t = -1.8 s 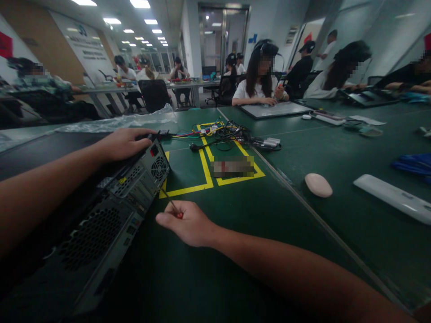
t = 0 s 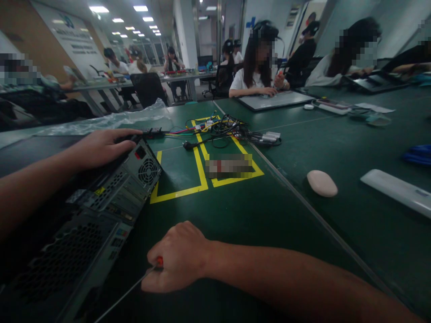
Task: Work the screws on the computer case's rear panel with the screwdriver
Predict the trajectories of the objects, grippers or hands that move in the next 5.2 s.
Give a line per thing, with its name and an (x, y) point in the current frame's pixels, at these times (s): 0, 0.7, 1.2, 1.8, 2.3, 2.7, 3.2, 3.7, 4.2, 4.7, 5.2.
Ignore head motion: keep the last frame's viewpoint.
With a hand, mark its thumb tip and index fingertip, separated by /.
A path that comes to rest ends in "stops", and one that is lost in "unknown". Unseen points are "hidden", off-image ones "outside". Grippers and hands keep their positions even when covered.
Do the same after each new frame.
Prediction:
screwdriver with orange and black handle: (151, 270) (153, 263) (161, 221) (148, 213) (139, 214) (137, 216) (135, 214) stops
right hand: (143, 283)/(166, 274) (147, 271)/(169, 264) (165, 228)/(161, 215) (152, 224)/(157, 213) (147, 225)/(150, 214) (145, 225)/(145, 215) (142, 226)/(147, 214) (140, 229)/(146, 213) (142, 226)/(147, 216) (141, 226)/(146, 214) (140, 224)/(146, 218)

